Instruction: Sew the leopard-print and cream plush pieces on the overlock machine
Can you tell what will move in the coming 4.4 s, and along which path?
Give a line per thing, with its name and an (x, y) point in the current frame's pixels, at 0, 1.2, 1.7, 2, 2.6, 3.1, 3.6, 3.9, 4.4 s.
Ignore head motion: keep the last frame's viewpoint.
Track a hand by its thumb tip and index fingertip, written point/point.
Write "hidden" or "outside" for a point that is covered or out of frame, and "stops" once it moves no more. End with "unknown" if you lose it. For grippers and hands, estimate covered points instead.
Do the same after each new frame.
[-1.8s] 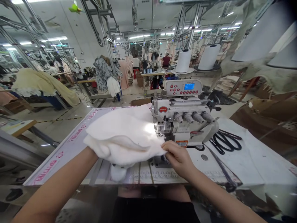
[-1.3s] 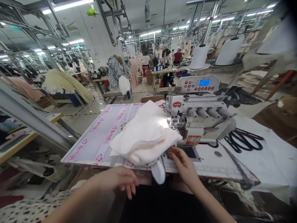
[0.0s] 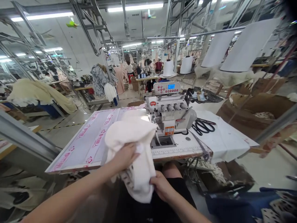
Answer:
cream plush piece with leopard-print layer: (134, 149) (139, 140) (146, 141) (146, 143) (142, 141) (143, 140) (141, 140) (140, 145) (138, 156)
right hand: (146, 181)/(141, 181) (156, 143)/(153, 149) (157, 148)/(163, 157) (156, 152)/(164, 161) (155, 149)/(163, 155) (159, 143)/(164, 151) (155, 158)/(157, 149) (155, 188)/(152, 186) outside/(153, 217)

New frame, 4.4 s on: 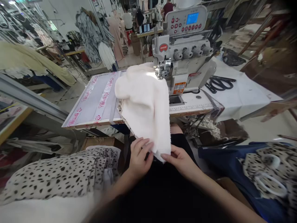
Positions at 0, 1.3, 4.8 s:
cream plush piece with leopard-print layer: (144, 108) (151, 103) (141, 80)
left hand: (149, 151)/(152, 144) (164, 158)/(172, 156) unknown
right hand: (162, 155)/(159, 152) (174, 151)/(177, 168) (171, 101)/(166, 107)

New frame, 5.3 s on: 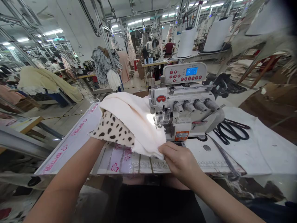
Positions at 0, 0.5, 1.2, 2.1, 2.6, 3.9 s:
cream plush piece with leopard-print layer: (129, 123) (128, 123) (127, 123) (123, 120) (116, 116) (110, 183)
right hand: (168, 152)/(159, 155) (166, 141)/(158, 138) (166, 146)/(161, 146) (169, 144)/(164, 138) (174, 153)/(171, 151) (87, 198)/(89, 165)

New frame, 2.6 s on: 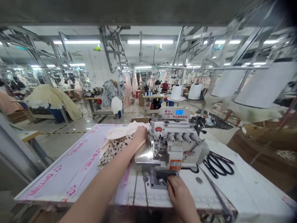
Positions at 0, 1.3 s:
cream plush piece with leopard-print layer: (120, 139) (107, 209)
left hand: (149, 131)/(147, 133) (108, 180)/(112, 171)
right hand: (170, 182)/(166, 181) (88, 218)/(95, 182)

